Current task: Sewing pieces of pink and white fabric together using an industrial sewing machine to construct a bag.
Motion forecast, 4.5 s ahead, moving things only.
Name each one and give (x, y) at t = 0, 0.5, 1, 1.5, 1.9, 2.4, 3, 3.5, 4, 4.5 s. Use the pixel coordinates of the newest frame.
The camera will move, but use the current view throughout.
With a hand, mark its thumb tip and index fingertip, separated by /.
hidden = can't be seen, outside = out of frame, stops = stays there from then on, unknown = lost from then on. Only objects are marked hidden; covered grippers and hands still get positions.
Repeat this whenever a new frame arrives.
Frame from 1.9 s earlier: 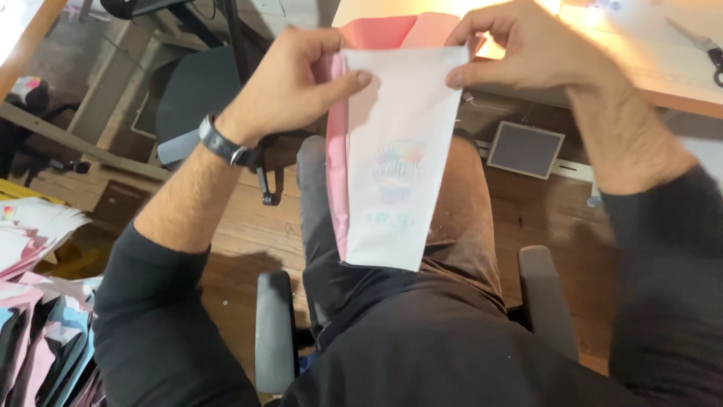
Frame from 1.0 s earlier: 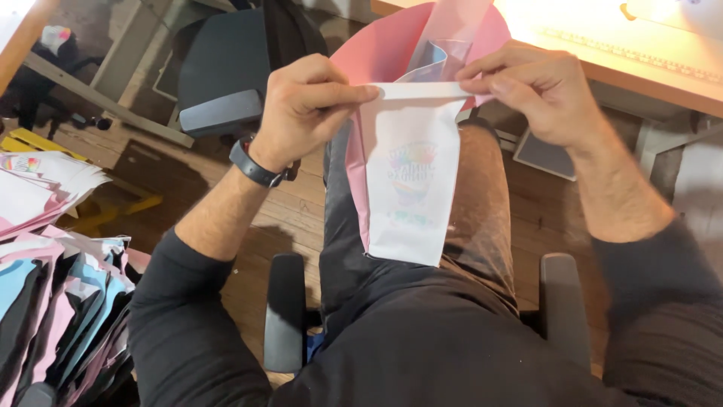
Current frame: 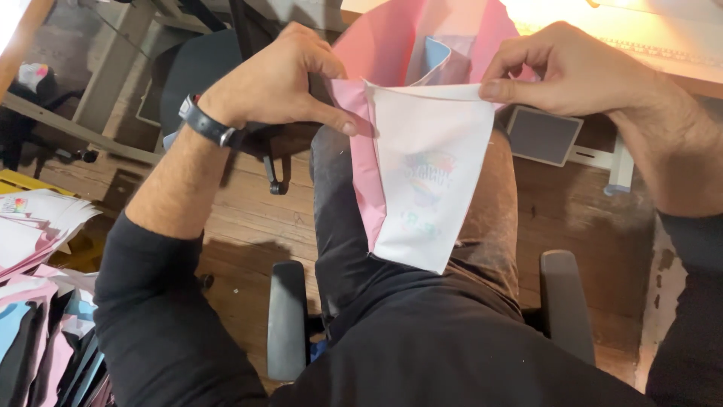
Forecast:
pink and white fabric bag: (420, 141) (435, 145) (434, 153) (428, 150) (415, 151) (428, 169) (279, 7) outside outside outside
left hand: (355, 114)/(348, 90) (381, 73)/(396, 53) (382, 101)/(402, 89) (385, 100)/(387, 87) (380, 73)/(376, 73) (394, 90)/(386, 93) outside outside outside outside
right hand: (488, 97)/(482, 92) (517, 75)/(509, 84) (512, 110)/(507, 102) (504, 114)/(503, 109) (496, 126)/(483, 124) (501, 164)/(497, 158) outside (470, 22)/(460, 24) (460, 44)/(449, 50) (469, 6)/(455, 26)

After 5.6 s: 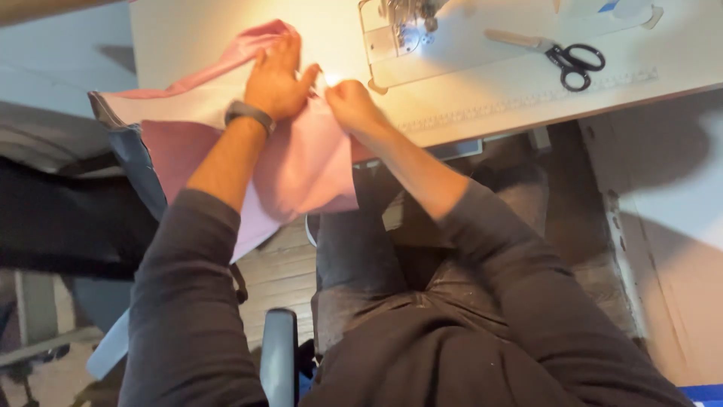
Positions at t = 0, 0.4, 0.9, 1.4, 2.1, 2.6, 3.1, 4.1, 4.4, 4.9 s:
pink and white fabric bag: (254, 147) (291, 168) (290, 168) (296, 165) (294, 154) (294, 161) stops
left hand: (316, 70)/(295, 36) (392, 129)/(374, 79) (398, 150)/(386, 85) (402, 152)/(388, 86) (404, 143)/(386, 76) (402, 146)/(386, 76) (403, 146)/(385, 77) (406, 157)/(391, 89) (410, 158)/(392, 86) (411, 151)/(395, 79)
right hand: (328, 91)/(335, 111) (401, 167)/(411, 181) (407, 181)/(403, 160) (413, 183)/(407, 164) (423, 162)/(422, 144) unknown

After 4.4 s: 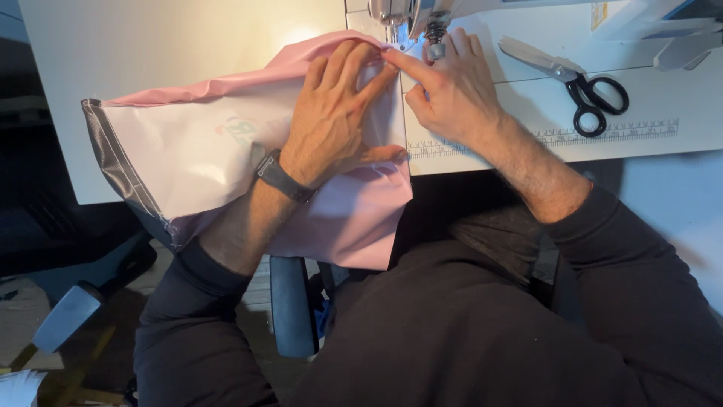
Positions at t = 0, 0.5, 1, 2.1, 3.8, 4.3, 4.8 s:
pink and white fabric bag: (258, 153) (252, 146) (253, 143) (250, 143) (241, 143) (243, 137) (243, 135)
left hand: (400, 155)/(389, 62) (403, 147)/(394, 52) (399, 143)/(390, 52) (399, 139)/(390, 42) unknown
right hand: (415, 87)/(387, 53) (420, 80)/(396, 43) (421, 104)/(408, 74) (416, 110)/(410, 75) (413, 118)/(407, 77) (415, 115)/(408, 73) (415, 130)/(402, 103)

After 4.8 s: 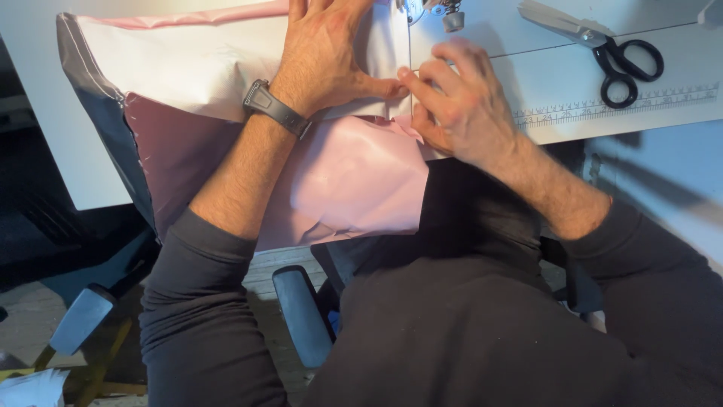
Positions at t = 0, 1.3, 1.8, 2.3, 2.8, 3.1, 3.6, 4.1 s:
left hand: (394, 89)/outside (400, 93)/outside (404, 100)/outside stops
right hand: (422, 104)/(407, 74) (415, 146)/(407, 133) (426, 148)/(409, 138) (503, 120)/(518, 90) (627, 79)/(684, 20) (639, 79)/(701, 11) (648, 60)/(665, 39) (607, 78)/(674, 14)

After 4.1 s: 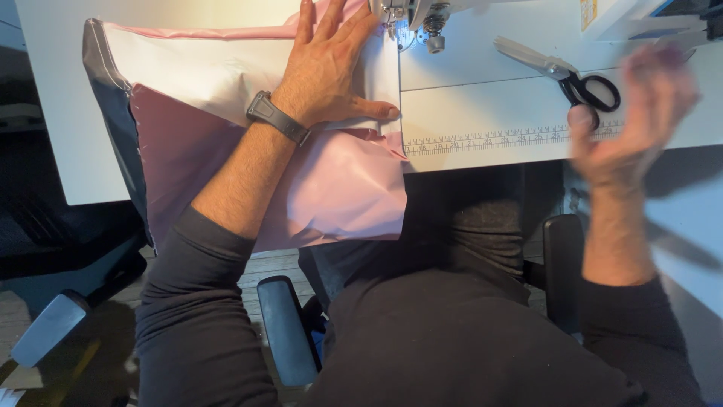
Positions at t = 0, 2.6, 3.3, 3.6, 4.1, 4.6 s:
pink and white fabric bag: (246, 122) (274, 116) (219, 138) (239, 119) (250, 108) (252, 113)
left hand: (391, 117)/(373, 15) (371, 36)/outside (93, 238)/(39, 245) (168, 120)/(130, 72) (405, 189)/(393, 109) (374, 96)/(380, 73)
right hand: (573, 106)/(627, 57) (399, 160)/(396, 79) (415, 143)/(404, 103) (421, 143)/(409, 101) (411, 134)/(418, 124) (413, 127)/(423, 113)

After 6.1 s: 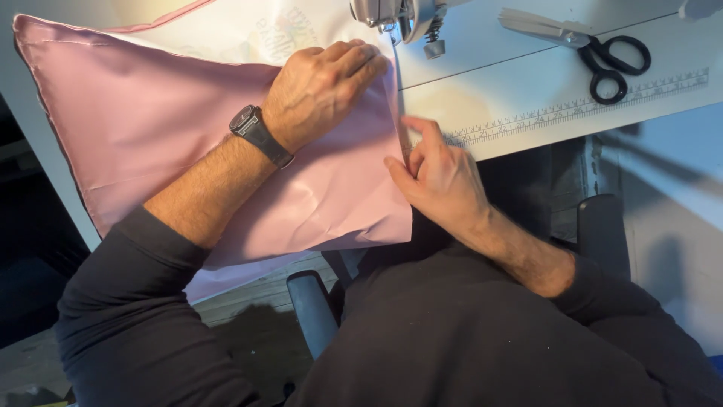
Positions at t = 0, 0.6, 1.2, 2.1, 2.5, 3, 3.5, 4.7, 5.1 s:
pink and white fabric bag: (220, 130) (241, 144) (256, 159) (227, 141) (227, 133) (222, 134) (219, 133) stops
left hand: (362, 78)/(379, 54) (355, 55)/(375, 33) (392, 99)/(425, 81) (377, 114)/(389, 97) (363, 69)/(367, 38) (345, 62)/(333, 52) (350, 59)/(342, 7) (349, 63)/(345, 5) (364, 41)/(340, 27)
right hand: (389, 164)/(408, 123) (405, 207)/(394, 187) (411, 197)/(418, 153) (415, 142)/(399, 114) (402, 135)/(392, 124) (395, 135)/(385, 126) (394, 144)/(384, 130) (391, 121)/(373, 60) (393, 146)/(373, 93)

